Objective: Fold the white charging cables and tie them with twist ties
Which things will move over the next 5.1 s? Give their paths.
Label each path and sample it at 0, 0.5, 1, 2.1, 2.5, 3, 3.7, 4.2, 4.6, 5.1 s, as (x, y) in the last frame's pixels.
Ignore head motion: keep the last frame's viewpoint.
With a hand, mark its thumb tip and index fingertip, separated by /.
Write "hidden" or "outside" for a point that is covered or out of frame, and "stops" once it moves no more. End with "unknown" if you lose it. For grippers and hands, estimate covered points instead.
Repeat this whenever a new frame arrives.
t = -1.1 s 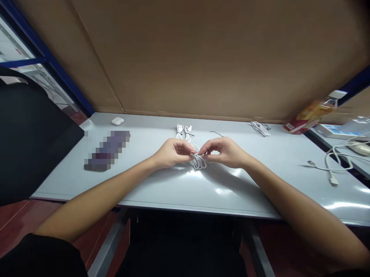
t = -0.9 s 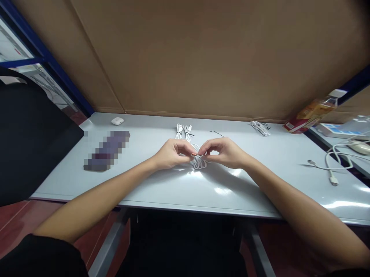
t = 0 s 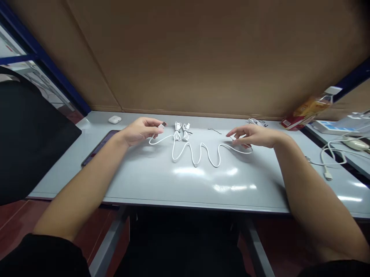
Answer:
white charging cable: (200, 153) (200, 154) (200, 153) (200, 153) (197, 155) (192, 152) (190, 150) (195, 149) (199, 149) (195, 154)
left hand: (164, 132)/(164, 130) (163, 131)/(160, 132) (161, 137)/(162, 134) (163, 139)/(165, 136) (177, 147)/(179, 142) (193, 159)/(195, 151) (190, 154)/(188, 146) (192, 153)/(194, 152) (197, 151)/(193, 158) (201, 161)/(196, 160)
right hand: (232, 144)/(228, 139) (235, 147)/(230, 143) (237, 148)/(231, 143) (237, 149)/(230, 144) (222, 151)/(222, 147) (194, 157)/(206, 155) (193, 156)/(190, 149) (194, 148)/(194, 155) (195, 147)/(198, 146) (200, 141)/(204, 152)

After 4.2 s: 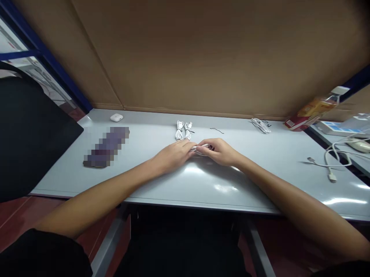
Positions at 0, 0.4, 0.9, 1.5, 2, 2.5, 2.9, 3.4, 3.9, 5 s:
white charging cable: (198, 148) (201, 148) (198, 154) (198, 151) (200, 153) (200, 143) (198, 138) (199, 138) (198, 135) (197, 133)
black twist tie: (217, 129) (217, 129) (217, 129) (217, 129) (217, 129) (218, 131) (200, 144) hidden hidden hidden
left hand: (194, 152)/(196, 151) (200, 150)/(195, 158) (203, 161)/(199, 159) (195, 153)/(192, 159) (198, 155)/(192, 159) (196, 147)/(188, 152) (197, 144)/(195, 145) (198, 142)/(195, 149) (198, 139)/(196, 148) (195, 136)/(189, 148)
right hand: (197, 147)/(196, 155) (198, 146)/(200, 145) (203, 141)/(207, 152) (194, 151)/(201, 157) (197, 153)/(213, 162) (223, 132)/(226, 135) (200, 142)/(200, 146) (197, 149)/(199, 154) (194, 144)/(195, 152) (196, 143)/(195, 151)

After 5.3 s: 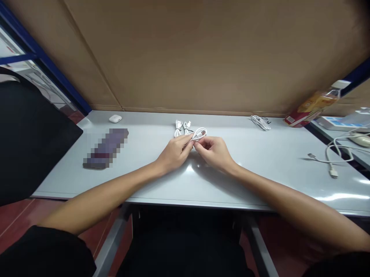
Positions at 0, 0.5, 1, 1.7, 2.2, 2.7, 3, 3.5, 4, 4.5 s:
white charging cable: (197, 136) (196, 136) (197, 140) (193, 141) (185, 160) (194, 146) (195, 142) (194, 143) (200, 152) (202, 154)
black twist tie: hidden hidden hidden hidden (187, 157) (197, 146) (196, 145) (196, 144) (200, 153) (203, 152)
left hand: (194, 141)/(197, 145) (192, 142)/(199, 136) (192, 147)/(202, 140) (191, 154)/(200, 140) (196, 140)/(178, 153) (191, 141)/(192, 146) (198, 150)/(193, 157) (199, 144)/(193, 157) (200, 157)/(189, 167) (203, 161)/(200, 157)
right hand: (196, 145)/(198, 153) (194, 140)/(196, 151) (193, 144)/(195, 153) (198, 145)/(202, 155) (195, 157)/(200, 168) (200, 147)/(203, 156) (202, 146)/(205, 155) (201, 146)/(203, 153) (197, 136)/(203, 147) (201, 137)/(203, 146)

